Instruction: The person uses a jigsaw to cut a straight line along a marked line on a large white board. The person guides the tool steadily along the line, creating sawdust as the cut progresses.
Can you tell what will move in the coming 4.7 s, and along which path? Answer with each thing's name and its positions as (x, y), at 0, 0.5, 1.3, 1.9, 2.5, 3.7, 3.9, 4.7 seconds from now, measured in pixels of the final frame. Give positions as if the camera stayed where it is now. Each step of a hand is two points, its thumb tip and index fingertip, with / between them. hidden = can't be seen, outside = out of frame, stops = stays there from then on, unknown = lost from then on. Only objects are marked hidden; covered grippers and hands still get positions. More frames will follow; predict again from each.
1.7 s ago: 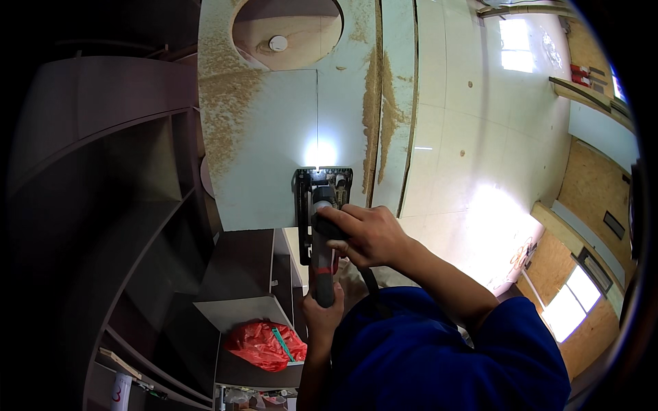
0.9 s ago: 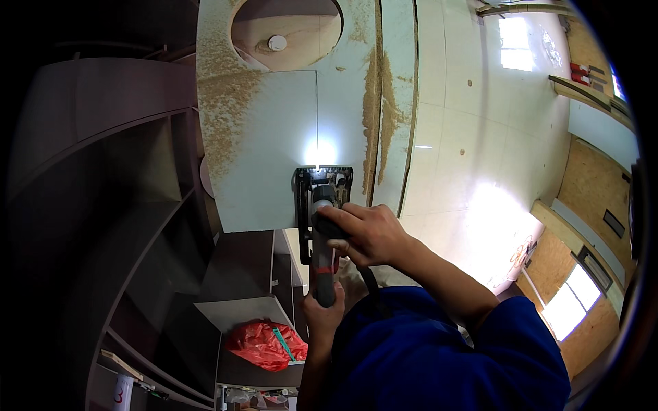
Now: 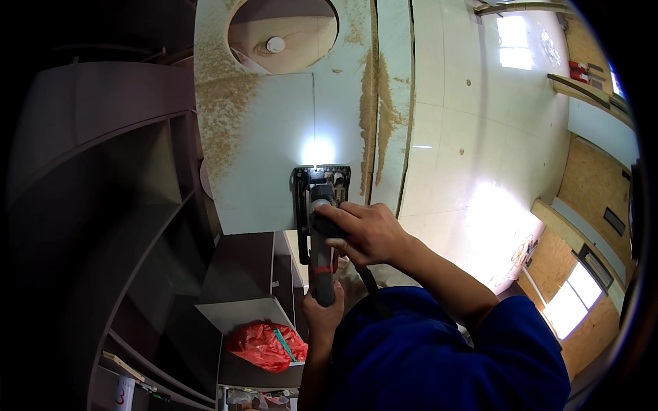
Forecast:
black and red power saw: (322, 222) (321, 220) (321, 216) (320, 214) (321, 210) (320, 204) stops
left hand: (338, 282)/(331, 287) (339, 280)/(331, 286) (337, 278)/(331, 284) (336, 278)/(330, 283) (336, 275)/(330, 281) (337, 269)/(330, 277) stops
right hand: (330, 243)/(321, 205) (330, 242)/(320, 204) (330, 237)/(320, 200) (330, 235)/(319, 194) (329, 232)/(320, 193) (330, 224)/(318, 182) (330, 224)/(318, 181) (330, 219)/(319, 177)

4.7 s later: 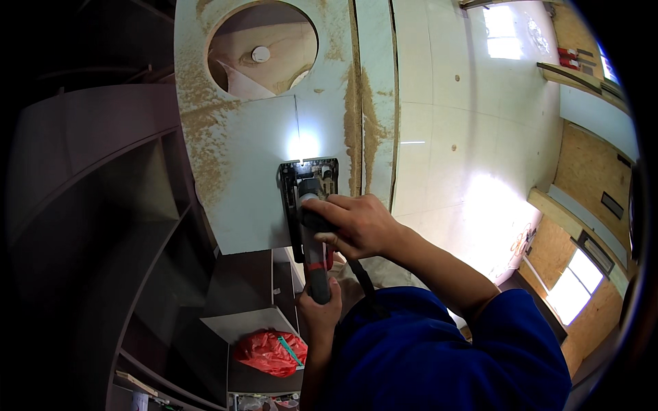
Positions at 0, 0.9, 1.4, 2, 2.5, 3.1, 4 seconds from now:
black and red power saw: (311, 217) (311, 213) (310, 212) (311, 209) (310, 206) (310, 204) (309, 200)
right hand: (321, 238)/(307, 199) (320, 234)/(307, 197) (319, 233)/(307, 194) (320, 230)/(307, 191) (319, 228)/(306, 187) (318, 225)/(306, 185) (320, 220)/(303, 178)

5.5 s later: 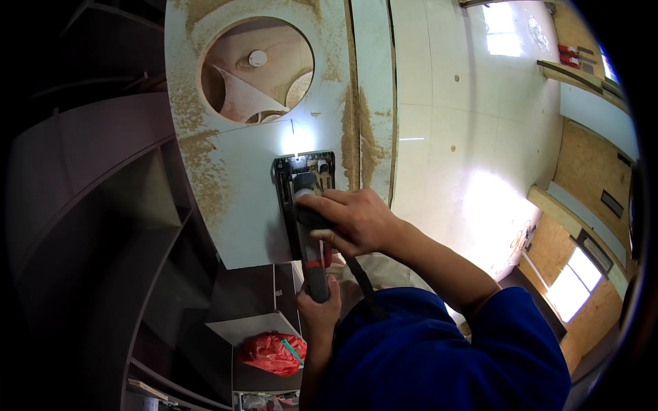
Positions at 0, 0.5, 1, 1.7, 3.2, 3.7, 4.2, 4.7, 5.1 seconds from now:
black and red power saw: (307, 213) (307, 210) (307, 208) (306, 205) (306, 200) (305, 199) (305, 199) (306, 195) (305, 193)
left hand: (332, 275)/(326, 281) (331, 274)/(327, 280) (330, 271)/(327, 280) (330, 270)/(326, 276) (330, 268)/(325, 272) (330, 266)/(324, 271) (330, 265)/(325, 270) stops
right hand: (318, 235)/(301, 195) (317, 232)/(301, 191) (317, 229)/(300, 188) (316, 225)/(299, 185) (315, 220)/(299, 178) (315, 218)/(299, 177) unknown

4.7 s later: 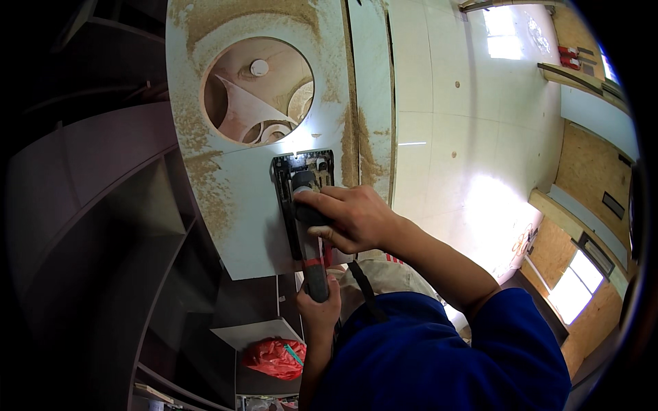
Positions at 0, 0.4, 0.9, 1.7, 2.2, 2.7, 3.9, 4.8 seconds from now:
black and red power saw: (307, 212) (306, 210) (306, 208) (304, 205) (305, 204) (304, 202) (304, 199) (311, 205)
left hand: (332, 275)/(327, 279) (332, 273)/(327, 277) (331, 272)/(325, 277) (332, 270)/(326, 276) (330, 269)/(324, 275) (329, 269)/(324, 274) (329, 266)/(324, 274) (345, 263)/(321, 254)
right hand: (317, 233)/(300, 194) (316, 230)/(299, 191) (315, 227)/(298, 188) (314, 224)/(298, 185) (313, 222)/(297, 185) (312, 221)/(296, 182) (311, 217)/(296, 179) (324, 206)/(305, 171)

